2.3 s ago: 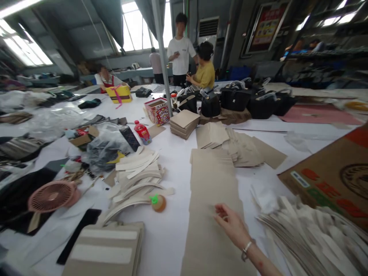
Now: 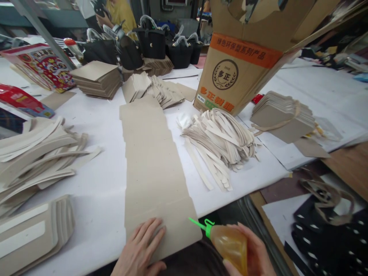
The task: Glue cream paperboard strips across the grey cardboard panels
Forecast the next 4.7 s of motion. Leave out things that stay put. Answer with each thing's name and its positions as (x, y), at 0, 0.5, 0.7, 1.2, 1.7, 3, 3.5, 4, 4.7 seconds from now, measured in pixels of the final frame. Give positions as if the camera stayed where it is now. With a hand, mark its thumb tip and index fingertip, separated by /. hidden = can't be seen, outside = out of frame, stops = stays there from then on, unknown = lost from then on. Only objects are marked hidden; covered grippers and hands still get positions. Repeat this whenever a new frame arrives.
amber glue bottle with green nozzle: (228, 242) (220, 248) (218, 249) (209, 256) (209, 257) (209, 218) (196, 217) (193, 212) (155, 263)
left hand: (162, 264)/(167, 230) (156, 264)/(168, 231) (156, 263)/(168, 232) (156, 260)/(168, 231) (155, 259)/(168, 231) (154, 241)/(166, 231) unknown

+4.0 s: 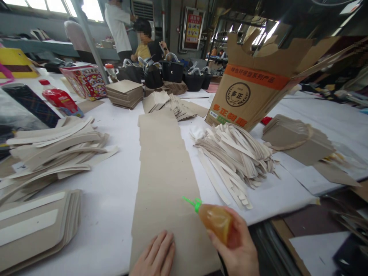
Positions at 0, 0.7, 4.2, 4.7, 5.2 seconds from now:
amber glue bottle with green nozzle: (215, 220) (175, 274) (174, 232) (165, 228) (170, 231)
right hand: (218, 231)/(225, 208) outside/(177, 253) (172, 245)/(185, 216) (171, 237)/(168, 215) (175, 242)/(174, 218)

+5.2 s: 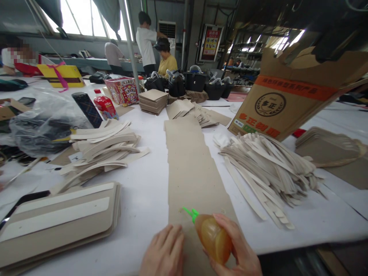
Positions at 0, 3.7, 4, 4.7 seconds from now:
amber glue bottle with green nozzle: (212, 235) (243, 206) (229, 187) (200, 198)
right hand: (216, 248)/(218, 222) (237, 213)/(248, 198) (232, 188)/(232, 181) (202, 206)/(201, 187)

